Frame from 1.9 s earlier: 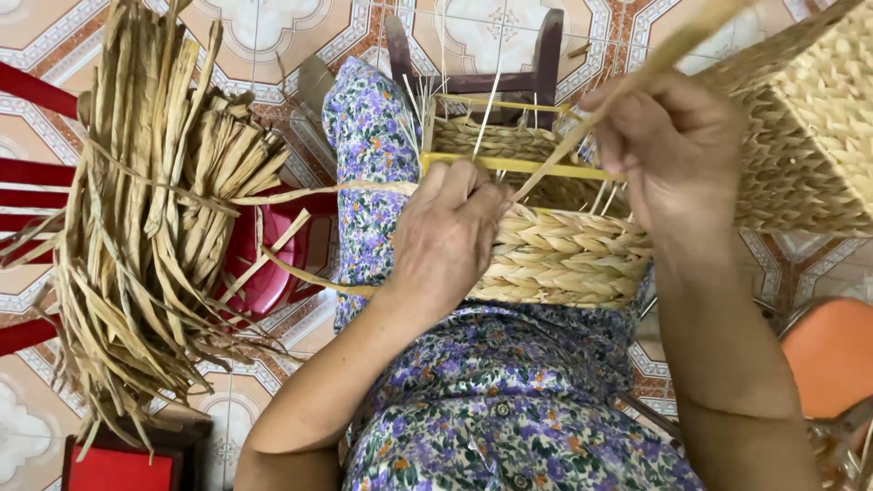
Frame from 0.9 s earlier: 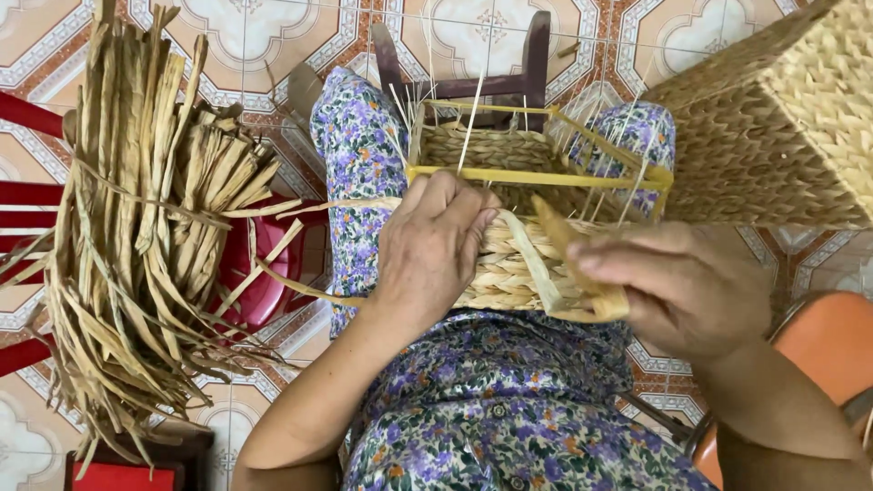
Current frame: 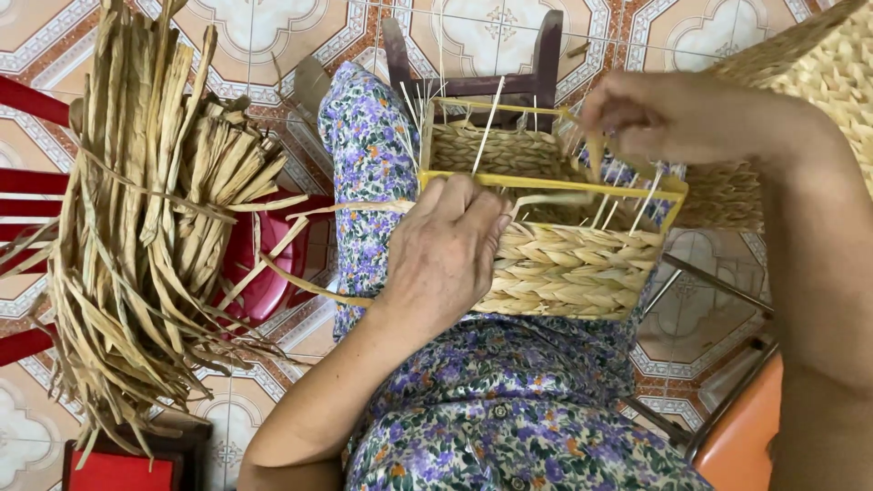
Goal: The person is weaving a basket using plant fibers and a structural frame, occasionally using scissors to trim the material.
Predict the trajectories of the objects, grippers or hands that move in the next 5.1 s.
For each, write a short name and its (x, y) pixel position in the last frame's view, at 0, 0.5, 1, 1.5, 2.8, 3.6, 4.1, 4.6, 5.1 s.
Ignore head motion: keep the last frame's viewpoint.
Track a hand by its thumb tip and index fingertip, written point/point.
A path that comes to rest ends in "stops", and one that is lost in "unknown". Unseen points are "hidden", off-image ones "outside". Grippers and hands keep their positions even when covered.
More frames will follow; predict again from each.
partly woven basket with yellow frame: (539, 218) (542, 219) (529, 220) (528, 224) (523, 223) (523, 220) (520, 221) (531, 218) (542, 221)
flat dried fiber strip: (589, 184) (547, 124) (521, 137) (516, 145) (456, 280) (445, 315) (445, 296) (470, 352) (654, 130)
left hand: (506, 218)/(501, 211) (481, 239)/(492, 218) (470, 267)/(495, 224) (481, 262)/(491, 239) (419, 340)/(404, 352) (461, 271)/(487, 288) (435, 316)/(447, 335) (495, 286)/(491, 290) (495, 221)/(495, 208)
right hand: (605, 146)/(584, 120) (523, 101)/(515, 105) (516, 137)/(496, 106) (492, 160)/(484, 158) (516, 222)/(511, 210) (515, 214)/(514, 210) (504, 225)/(505, 222) (488, 278)/(500, 254) (634, 131)/(645, 112)

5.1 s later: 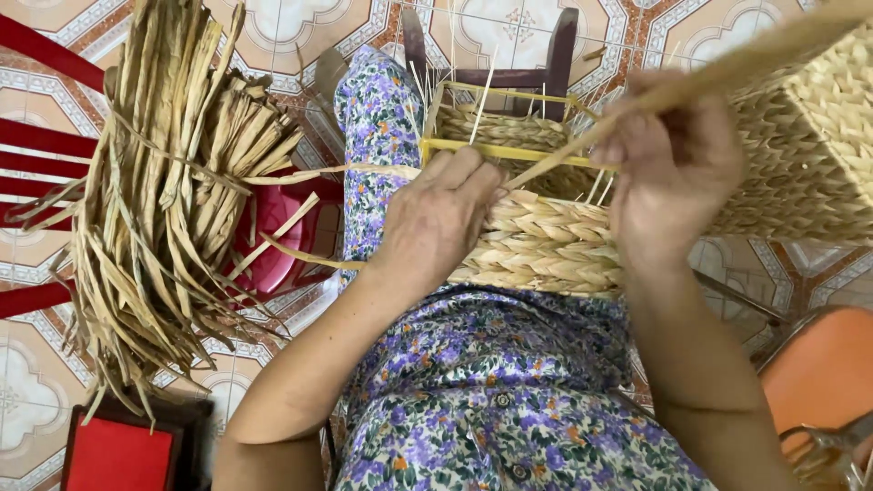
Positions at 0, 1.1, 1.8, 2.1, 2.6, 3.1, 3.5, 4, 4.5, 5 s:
flat dried fiber strip: (648, 102) (548, 211) (556, 114) (540, 98) (521, 137) (515, 145) (502, 129) (534, 323) (565, 208) (592, 109)
left hand: (494, 197)/(494, 184) (500, 191)/(492, 182) (497, 183)/(482, 180) (488, 221)/(492, 201) (481, 234)/(493, 207) (496, 239)/(489, 216) (486, 223)/(487, 192) (480, 212)/(496, 185) (486, 219)/(495, 197) (502, 203)/(493, 198)
right hand: (628, 105)/(638, 83) (547, 167)/(556, 164) (594, 89)/(584, 65) (532, 63)/(525, 75) (499, 143)/(505, 146) (500, 174)/(497, 191) (559, 132)/(560, 103) (559, 408)/(563, 393) unknown

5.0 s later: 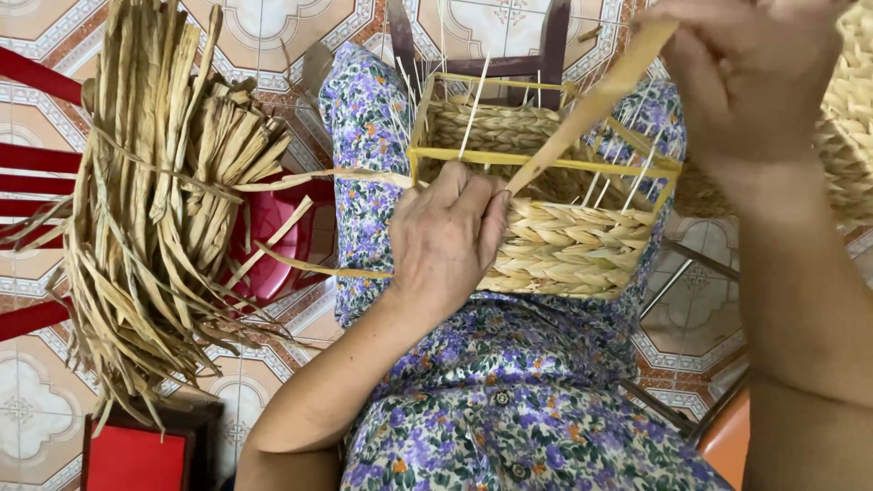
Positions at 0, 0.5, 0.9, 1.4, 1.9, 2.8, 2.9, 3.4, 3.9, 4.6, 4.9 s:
flat dried fiber strip: (600, 98) (528, 217) (561, 195) (536, 99) (530, 125) (521, 144) (521, 144) (521, 153) (556, 288) (623, 337) (635, 281)
left hand: (507, 198)/(498, 194) (502, 200)/(500, 192) (504, 198)/(493, 192) (508, 227)/(519, 208) (510, 242)/(523, 218) (530, 224)/(516, 217) (528, 226)/(515, 224) (505, 217)/(509, 185) (502, 215)/(508, 190) (509, 221)/(523, 200) (510, 227)/(522, 203)
right hand: (654, 49)/(642, 40) (550, 177)/(553, 172) (598, 140)/(562, 112) (544, 81)/(532, 92) (531, 148)/(516, 149) (524, 165)/(520, 182) (524, 162)/(520, 174) (585, 117)/(587, 106) (593, 353)/(588, 344) (568, 262)/(561, 252) (551, 206)/(545, 200)

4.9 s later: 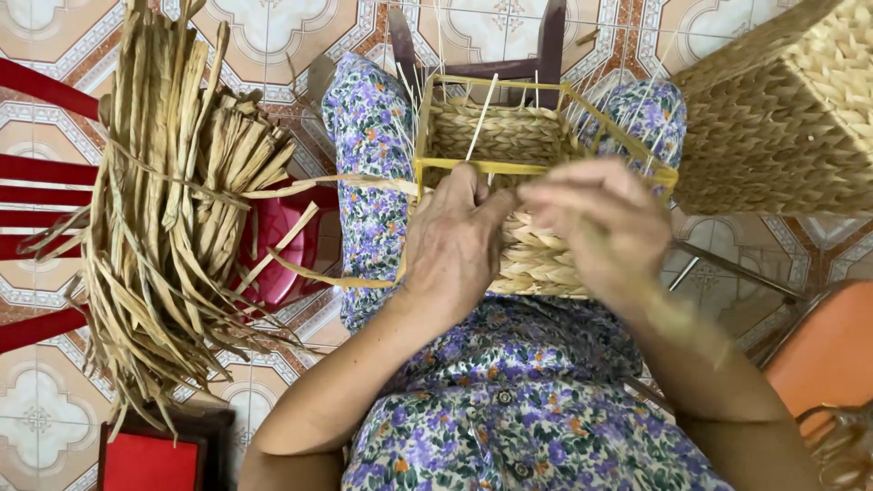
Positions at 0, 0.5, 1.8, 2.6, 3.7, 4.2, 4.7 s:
flat dried fiber strip: (628, 273) (557, 99) (521, 115) (517, 144) (515, 213) (517, 216) (578, 311)
left hand: (502, 224)/(513, 198) (508, 201)/(499, 197) (501, 196)/(489, 193) (495, 237)/(513, 219) (505, 233)/(505, 209) (491, 229)/(515, 192) (489, 231)/(512, 202)
right hand: (540, 200)/(534, 195) (579, 64)/(559, 44) (544, 97)/(534, 86) (522, 153)/(502, 161) (542, 125)/(535, 118) (528, 245)/(533, 233) (573, 303)/(561, 265)

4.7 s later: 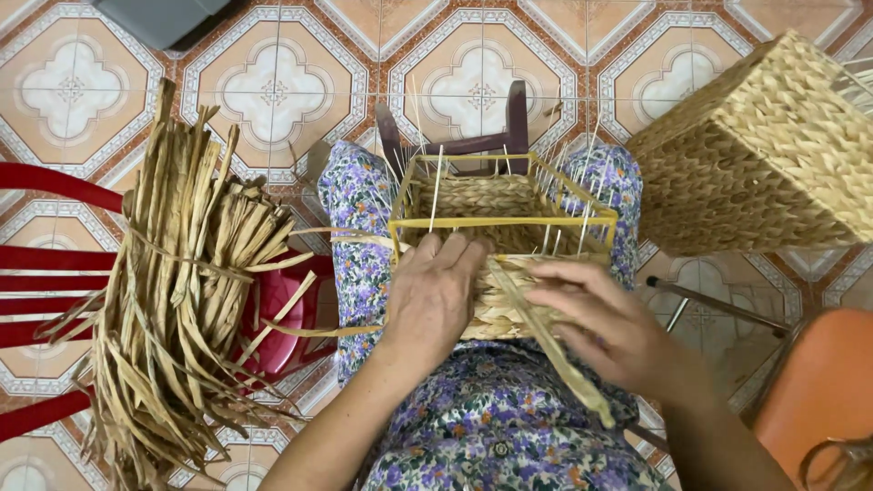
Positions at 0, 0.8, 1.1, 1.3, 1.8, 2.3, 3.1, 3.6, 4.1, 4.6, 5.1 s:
flat dried fiber strip: (548, 341) (575, 184) (530, 172) (525, 208) (493, 236) (510, 194) (508, 212) (502, 226) (500, 230) (507, 233) (515, 305)
left hand: (467, 277)/(483, 250) (480, 287)/(503, 253) (479, 277)/(498, 243) (480, 275)/(496, 242) (481, 268)/(473, 263) (485, 247)/(476, 253) (510, 270)/(497, 275) (508, 276)/(483, 257) (496, 277)/(491, 265) (500, 254)/(495, 267) (500, 255)/(490, 257)
right hand: (545, 335)/(528, 300) (552, 208)/(552, 195) (524, 192)/(508, 175) (518, 250)/(477, 224) (503, 215)/(492, 228) (505, 186)/(502, 170) (510, 202)/(493, 201) (504, 219)/(490, 227) (502, 233)/(496, 243) (558, 208)/(556, 184) (534, 364)/(540, 352)

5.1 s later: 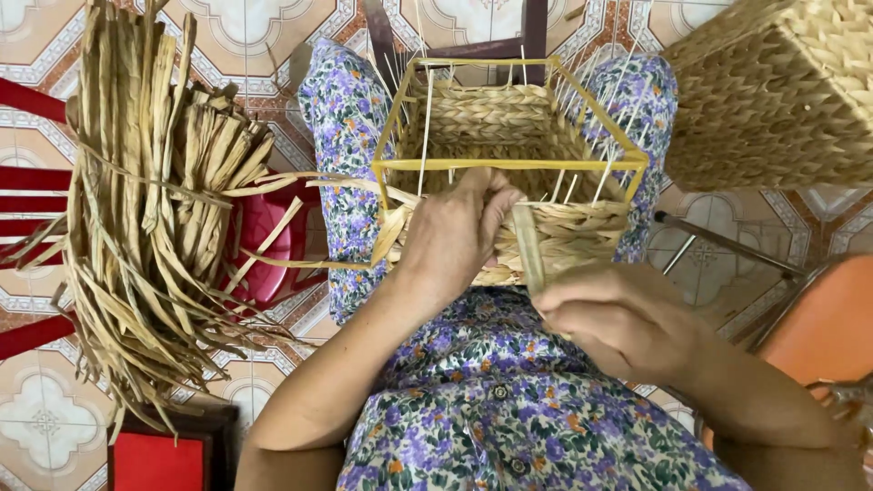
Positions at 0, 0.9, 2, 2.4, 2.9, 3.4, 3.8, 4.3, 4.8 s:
flat dried fiber strip: (529, 252) (538, 151) (516, 114) (523, 134) (525, 154) (526, 171) (540, 174) (535, 221) (587, 242)
left hand: (513, 193)/(500, 195) (515, 204)/(516, 165) (517, 176)/(510, 196) (528, 197)/(520, 201) (524, 207)/(501, 190) (523, 209)/(513, 181) (529, 187)/(531, 196) (527, 182)/(521, 192) (529, 202)/(531, 191)
right hand: (547, 318)/(555, 307) (546, 74)/(516, 61) (535, 100)/(507, 64) (543, 104)/(526, 101) (529, 140)/(513, 142) (524, 162)/(520, 167) (601, 125)/(583, 99) (538, 253)/(554, 250) (651, 288)/(658, 282)

